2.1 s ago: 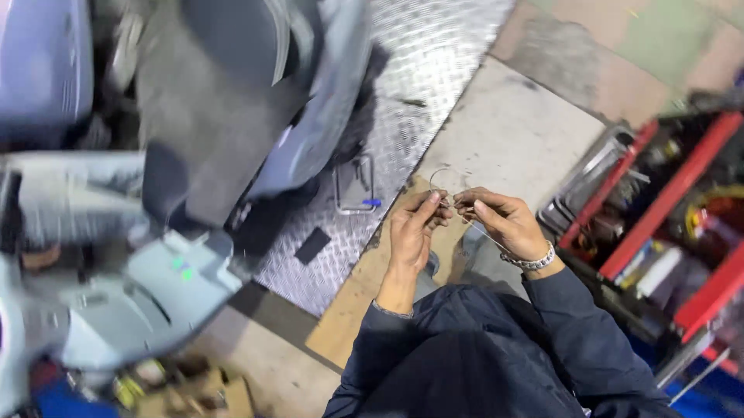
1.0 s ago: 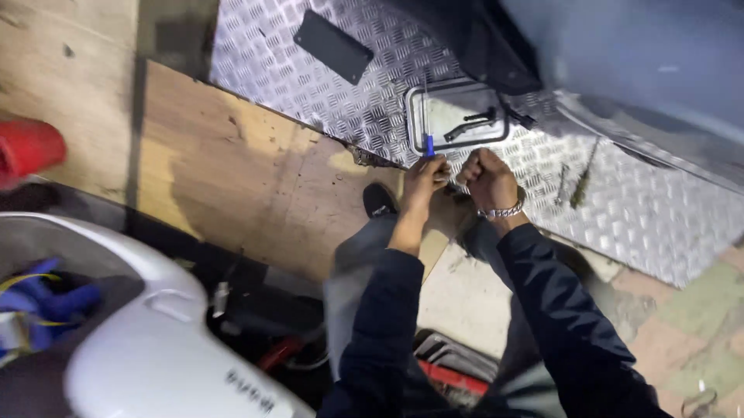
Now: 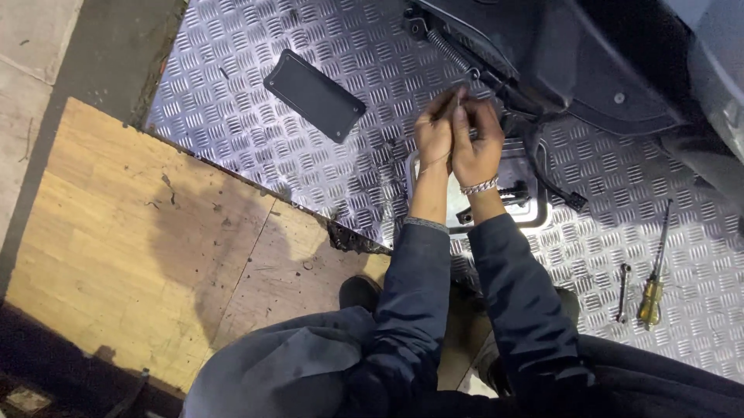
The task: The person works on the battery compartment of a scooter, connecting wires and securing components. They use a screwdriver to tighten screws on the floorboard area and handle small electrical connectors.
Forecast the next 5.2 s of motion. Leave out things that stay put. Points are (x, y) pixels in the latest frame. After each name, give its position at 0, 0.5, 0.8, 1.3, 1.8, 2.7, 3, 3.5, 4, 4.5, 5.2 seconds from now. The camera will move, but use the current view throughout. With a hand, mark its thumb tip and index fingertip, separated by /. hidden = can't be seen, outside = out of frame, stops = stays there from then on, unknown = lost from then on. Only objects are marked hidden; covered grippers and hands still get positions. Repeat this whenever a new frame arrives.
thin wire loop: (462, 102) (450, 128) (444, 142) (475, 148) (479, 157) (452, 179) (457, 179) (465, 180) (473, 182) stops
blue-handled screwdriver: (438, 207) (438, 207) (438, 207) (438, 207) (438, 207) (438, 207) (439, 210) (427, 199) (415, 176) (411, 150) (418, 117)
black side kickstand: (479, 67) (479, 67) (479, 67) (479, 67) (479, 67) (479, 67) (479, 67) (479, 67) (479, 67) (479, 67) (465, 78)
left hand: (467, 90)/(461, 87) (476, 86)/(482, 84) (463, 86)/(472, 84) (459, 92)/(472, 83) (449, 96)/(464, 85) (418, 172)/(412, 173) (442, 206)/(431, 206) (431, 193)/(433, 191) (416, 202)/(412, 185) (406, 171)/(407, 157) (419, 122)/(422, 128)
right hand: (461, 106)/(456, 107) (448, 100)/(450, 101) (452, 92)/(463, 100) (474, 96)/(478, 95) (475, 105)/(482, 105) (443, 175)/(450, 175) (455, 196)/(460, 192) (441, 163)/(442, 158) (449, 96)/(443, 96) (450, 79)/(440, 85) (497, 99)/(488, 122)

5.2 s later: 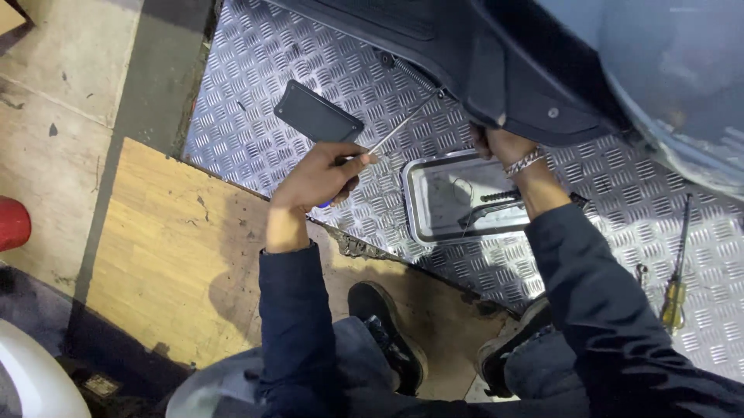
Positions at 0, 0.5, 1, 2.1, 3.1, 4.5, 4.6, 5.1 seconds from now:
blue-handled screwdriver: (370, 152) (484, 179) (446, 173) (361, 126) (348, 162) (373, 189) stops
black side kickstand: (448, 95) (432, 98) (419, 102) (419, 102) (419, 102) (419, 102) (410, 104) (422, 124)
left hand: (369, 157)/(377, 159) (469, 162)/(479, 169) (447, 183)/(446, 180) (348, 136)/(339, 136) (355, 160)/(352, 163) (361, 92)/(341, 67) (375, 80)/(353, 52) (385, 87)/(364, 59)
right hand: (479, 113)/(473, 136) (464, 111)/(462, 127) (488, 111)/(440, 135) (382, 123)/(375, 128) (399, 170)/(404, 168) (397, 94)/(401, 77) (402, 90)/(401, 76) (402, 81)/(408, 74)

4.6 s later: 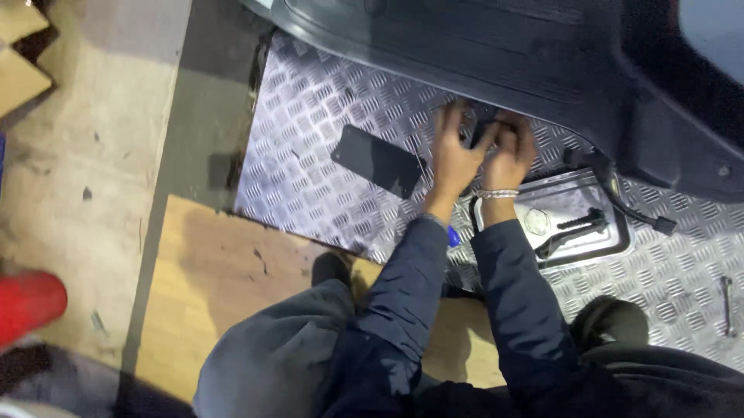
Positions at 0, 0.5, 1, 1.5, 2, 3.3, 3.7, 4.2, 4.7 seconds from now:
black side kickstand: (478, 130) (496, 150) (473, 163) (474, 158) (471, 151) (461, 149) (452, 152) (455, 146) (456, 138)
small gray rotary switch: hidden (480, 131) (480, 121) (486, 129) (514, 126) (495, 137) (504, 132) stops
left hand: (492, 124)/(465, 97) (494, 128)/(468, 101) (487, 129)/(467, 116) (494, 146)/(475, 139) (442, 104)/(443, 98) (481, 111)/(483, 98) (482, 120)/(476, 111) (486, 115)/(482, 99) (478, 123)/(481, 121)
right hand: (505, 127)/(504, 114) (503, 117)/(509, 110) (485, 121)/(497, 121) (490, 125)/(499, 126) (506, 125)/(511, 124) (502, 149)/(485, 139) (515, 146)/(501, 135) (518, 146)/(508, 137) (514, 149)/(500, 136)

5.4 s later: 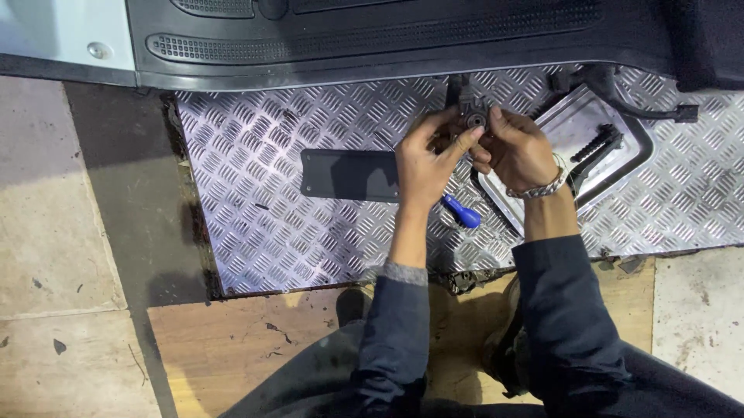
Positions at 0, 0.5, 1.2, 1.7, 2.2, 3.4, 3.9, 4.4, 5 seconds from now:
small gray rotary switch: (473, 114) (469, 117) (459, 120) (464, 120) (461, 119) (466, 87) (460, 84) (457, 86) hidden
left hand: (478, 131)/(457, 112) (471, 130)/(461, 125) (458, 143)/(445, 135) (483, 137)/(453, 146) (474, 133)/(456, 143) (450, 82)/(442, 78) (443, 83)/(432, 74) (440, 84)/(433, 77) (454, 87)/(436, 82)
right hand: (493, 109)/(474, 122) (487, 111)/(473, 126) (458, 116)/(460, 135) (474, 109)/(467, 135) (473, 110)/(463, 133) (462, 96)/(478, 71) (454, 89)/(464, 78) (457, 87)/(472, 73) (458, 88)/(473, 79)

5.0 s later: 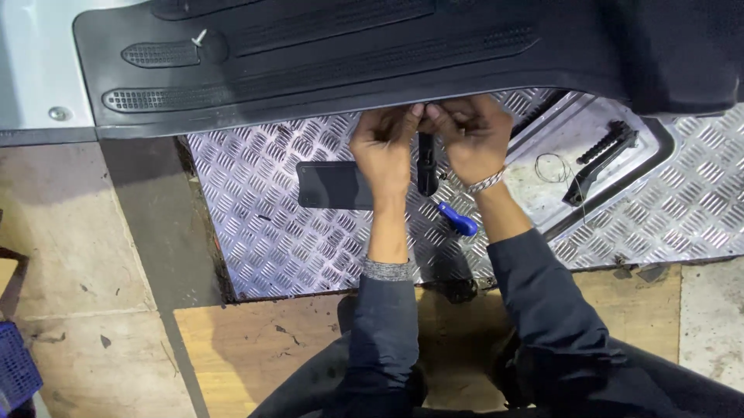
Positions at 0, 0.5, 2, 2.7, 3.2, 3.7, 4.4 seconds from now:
black side kickstand: (427, 157) (427, 157) (466, 121) (484, 119) (486, 114) (469, 116) (469, 151)
left hand: (422, 104)/(404, 99) (425, 99)/(412, 99) (445, 95)/(424, 89) (444, 109)/(420, 92) (446, 105)/(422, 92) (446, 105)/(417, 99) (446, 91)/(422, 98)
right hand: (428, 104)/(441, 95) (433, 103)/(442, 95) (444, 105)/(440, 90) (457, 98)/(457, 87) (459, 100)/(460, 85) (439, 106)/(439, 91) (473, 100)/(487, 73)

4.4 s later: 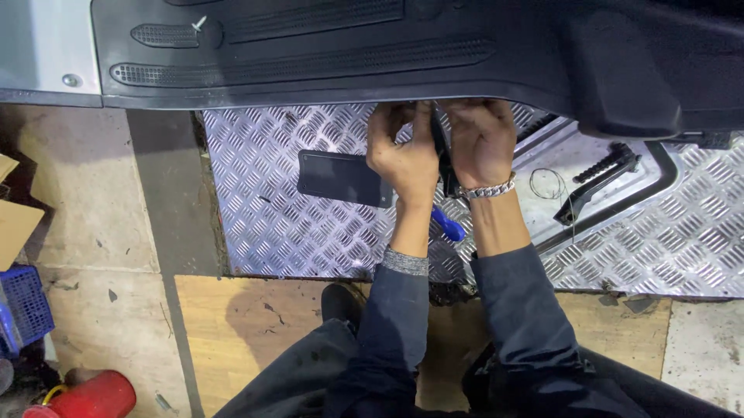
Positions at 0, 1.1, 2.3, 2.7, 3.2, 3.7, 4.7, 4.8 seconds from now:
black side kickstand: (444, 157) (449, 165) (444, 146) (442, 150) (440, 121) (451, 129) (436, 120) (438, 119)
small gray rotary switch: hidden hidden (414, 99) (409, 98) (396, 101) stops
left hand: (425, 97)/(402, 101) (417, 115)/(396, 95) (408, 113)/(370, 84) (403, 108)/(376, 96) (406, 112)/(378, 98) (411, 111)/(376, 91) stops
right hand: (455, 108)/(469, 84) (427, 112)/(436, 121) (448, 100)/(438, 90) (446, 88)/(452, 114) (431, 82)/(431, 76) (445, 84)/(447, 88) (455, 96)/(447, 104) (453, 97)/(449, 107)

